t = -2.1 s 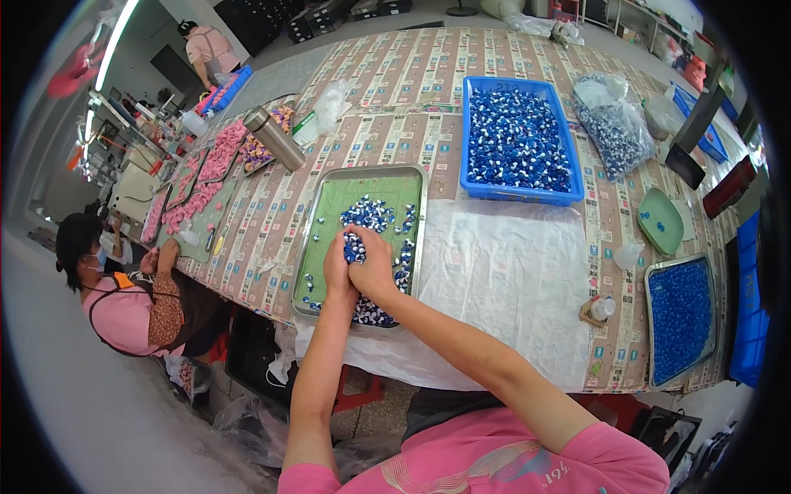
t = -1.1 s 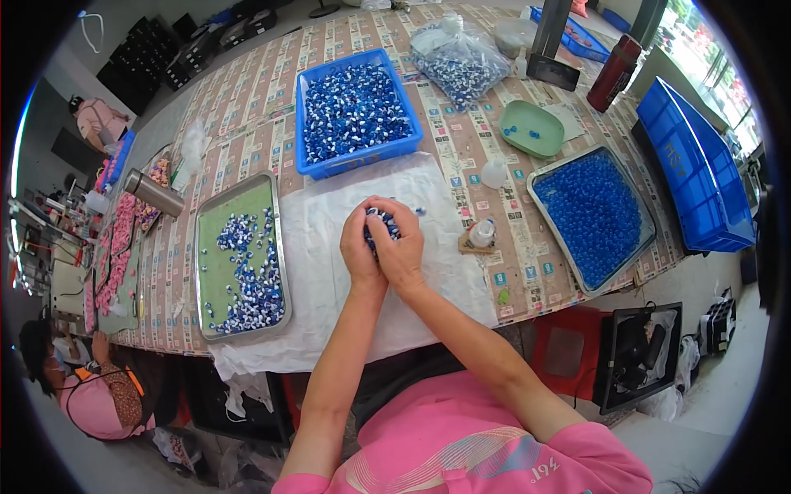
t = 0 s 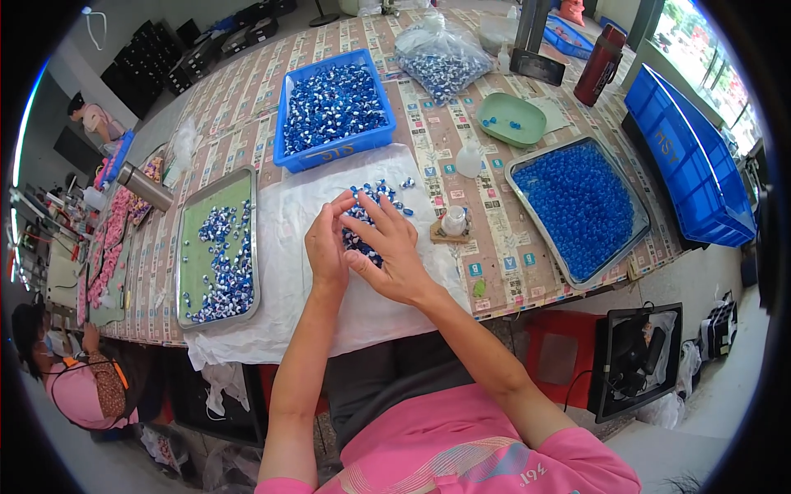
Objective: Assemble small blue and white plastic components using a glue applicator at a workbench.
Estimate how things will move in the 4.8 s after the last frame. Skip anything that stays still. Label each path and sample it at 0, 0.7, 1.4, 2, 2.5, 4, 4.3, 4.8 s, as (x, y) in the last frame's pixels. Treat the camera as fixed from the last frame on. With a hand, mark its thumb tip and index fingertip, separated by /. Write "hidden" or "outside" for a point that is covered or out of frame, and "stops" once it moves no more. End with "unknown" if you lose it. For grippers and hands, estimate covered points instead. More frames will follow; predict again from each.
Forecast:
handful of blue and white plastic parts: (367, 226) (376, 236) (383, 241) (372, 231) stops
left hand: (322, 208)/(352, 201) (415, 184)/(424, 172) (395, 220)/(400, 215) (344, 255)/(350, 244) (395, 273)/(400, 263) (415, 292)/(417, 275) (410, 286)/(415, 271) (400, 289)/(405, 273)
right hand: (348, 259)/(347, 222) (417, 252)/(392, 240) (411, 268)/(387, 266) (568, 255)/(561, 251) (590, 234)/(587, 224) (462, 267)/(461, 244) (459, 268)/(456, 255) (451, 265)/(447, 252)

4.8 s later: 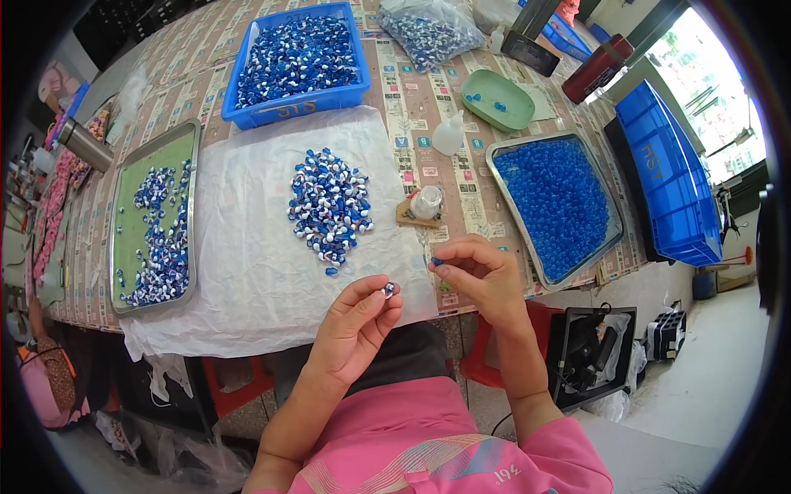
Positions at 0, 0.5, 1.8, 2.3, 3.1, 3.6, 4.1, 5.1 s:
small blue and white plastic part: (389, 289) (381, 288) (373, 287) (362, 286) (368, 288) (372, 291) (378, 293) (340, 354)
translucent blue plastic cap: (436, 261) (430, 258) (443, 222) (416, 197) (378, 278) (374, 290) (380, 292) (345, 355)
left hand: (375, 299)/(382, 277) (366, 293)/(379, 273) (360, 288)/(374, 269) (350, 288)/(365, 271) (356, 290)/(369, 273) (361, 293)/(372, 275) (367, 295)/(375, 282) (326, 352)/(340, 335)
right hand: (441, 272)/(439, 254) (435, 269)/(433, 251) (446, 231)/(445, 217) (423, 203)/(418, 186) (398, 282)/(390, 271) (390, 293)/(385, 284) (396, 297)/(389, 290) (358, 365)/(345, 355)

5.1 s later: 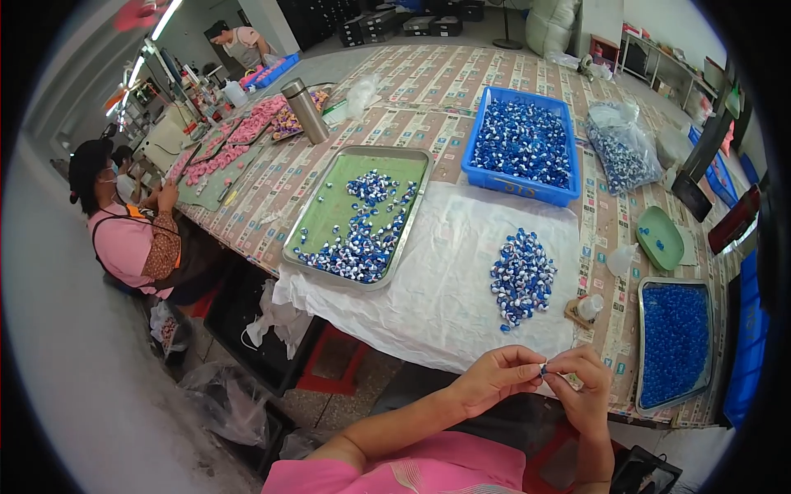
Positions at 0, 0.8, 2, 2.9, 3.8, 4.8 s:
small blue and white plastic part: (543, 369) (541, 373) (426, 287) stops
translucent blue plastic cap: (545, 370) (543, 374) (428, 287) stops
left hand: (532, 366)/(541, 361) (533, 371)/(541, 368) (432, 290)/(437, 278) (530, 338)/(535, 332) (545, 357)/(552, 350) (541, 355)/(548, 350)
right hand: (547, 380)/(551, 368) (549, 384)/(554, 373) (657, 345)/(660, 335) (568, 360)/(571, 351) (559, 367)/(562, 355) (560, 362)/(562, 351)

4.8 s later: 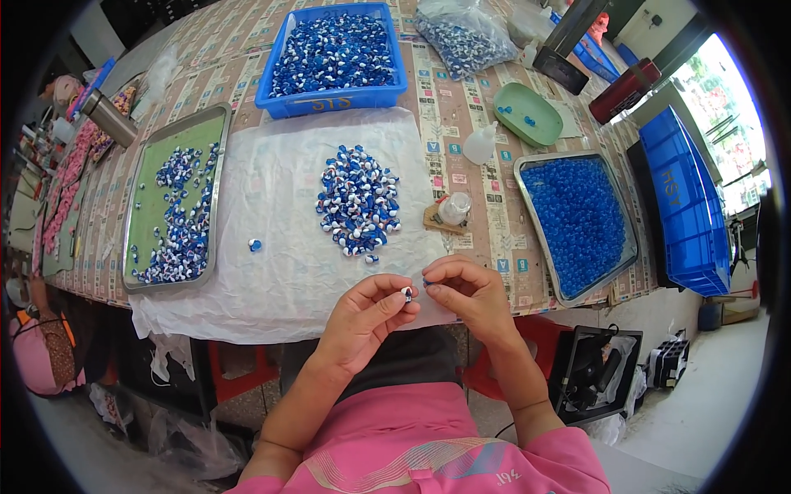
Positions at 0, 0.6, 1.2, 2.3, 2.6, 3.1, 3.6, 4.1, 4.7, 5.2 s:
small blue and white plastic part: (407, 294) (407, 291) (406, 289) (411, 293) (414, 294) (342, 275) (277, 247) (272, 240) stops
translucent blue plastic cap: (426, 283) (474, 217) (459, 200) (415, 294) (418, 294) (345, 276) (279, 247) (273, 240) stops
small blue and white plastic part: hidden hidden hidden hidden hidden hidden hidden hidden (387, 269) (413, 295)
translucent blue plastic cap: hidden hidden hidden hidden hidden hidden hidden hidden (484, 272) (463, 275)
left hand: (396, 295)/(405, 283) (387, 297)/(397, 283) (376, 298)/(384, 284) (386, 302)/(397, 288) (395, 301)/(404, 287) (364, 276)/(365, 265) (292, 251)/(291, 236) (366, 274)/(371, 256) (394, 276)/(394, 266) (414, 308)/(411, 287)
right hand: (432, 293)/(428, 278) (473, 228)/(471, 217) (455, 209)/(454, 196) (417, 306)/(414, 298) (424, 306)/(424, 301) (531, 247)/(531, 230) (567, 219)/(565, 207) (565, 222)/(563, 213) (485, 281)/(483, 264) (464, 285)/(463, 267)

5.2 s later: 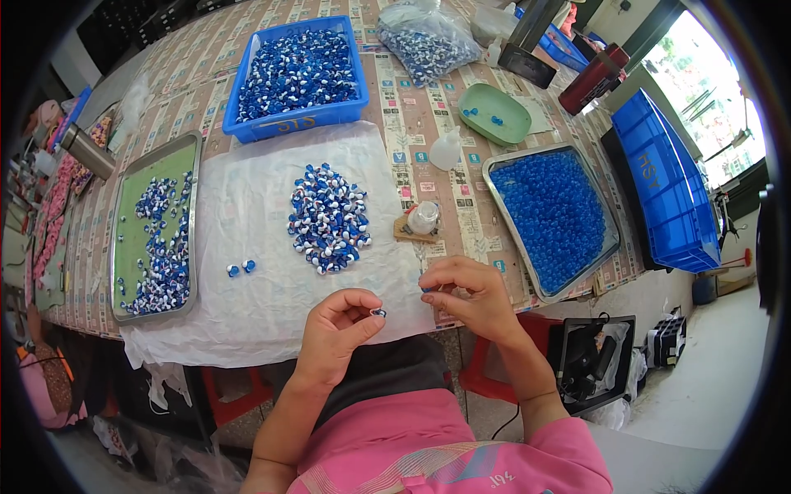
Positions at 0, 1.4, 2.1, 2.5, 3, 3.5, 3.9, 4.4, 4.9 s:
small blue and white plastic part: (377, 312) (390, 300) (389, 298) (389, 298) (389, 304) (384, 306) (264, 280) (258, 275) (251, 270)
translucent blue plastic cap: (426, 289) (447, 222) (426, 215) (393, 298) (394, 303) (386, 306) (267, 280) (259, 275) (252, 269)
translucent blue plastic cap: hidden hidden hidden hidden hidden hidden hidden (529, 231) (459, 264)
left hand: (380, 325)/(375, 305) (370, 310)/(378, 294) (362, 309)/(370, 291) (363, 307)/(373, 290) (363, 312)/(370, 298) (373, 312)/(378, 300) (267, 284)/(266, 274) (282, 282)/(279, 265) (323, 276)/(323, 262)
right hand: (428, 298)/(425, 281) (444, 233)/(441, 220) (422, 229)/(419, 220) (394, 307)/(388, 299) (392, 312)/(385, 305) (415, 309)/(409, 299) (555, 231)/(553, 219) (536, 237)/(534, 226) (459, 274)/(461, 251)

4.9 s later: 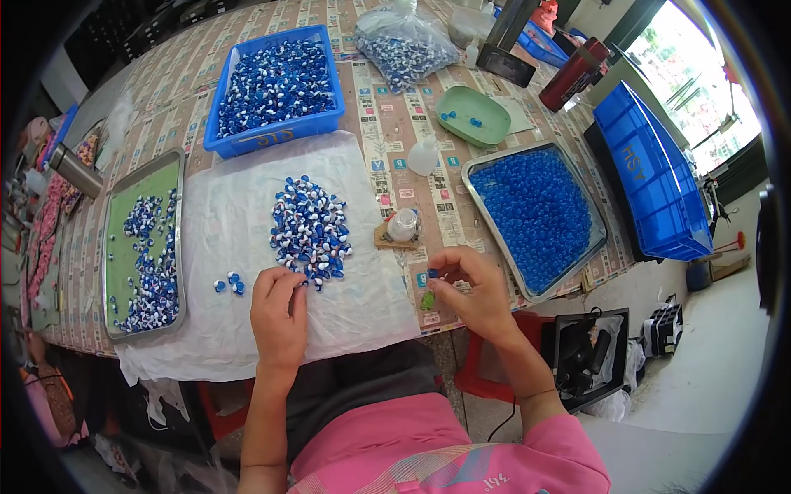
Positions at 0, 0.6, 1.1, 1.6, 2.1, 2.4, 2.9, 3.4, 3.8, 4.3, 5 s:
small blue and white plastic part: (303, 283) (315, 303) (357, 307) (353, 312) (340, 313) (339, 308) (347, 313) (352, 319) (372, 318) (264, 299) (245, 291)
translucent blue plastic cap: (434, 273) (405, 278) (402, 272) (395, 228) (375, 226) (357, 265) (347, 315) (356, 319) (375, 319) (267, 299) (246, 292)
left hand: (301, 291)/(300, 277) (316, 311)/(314, 296) (353, 315)/(358, 297) (345, 316)/(351, 301) (333, 316)/(340, 301) (335, 312)/(339, 297) (342, 318)/(347, 301) (348, 322)/(353, 310) (365, 322)/(369, 312) (258, 305)/(257, 296) (303, 291)/(300, 272)
right hand: (435, 283)/(434, 261) (414, 290)/(405, 272) (413, 282)/(406, 268) (406, 234)/(401, 220) (390, 229)/(385, 219) (378, 270)/(370, 260) (368, 316)/(358, 303) (371, 321)/(363, 312) (388, 321)/(380, 312) (529, 226)/(527, 214) (482, 256)/(481, 242)

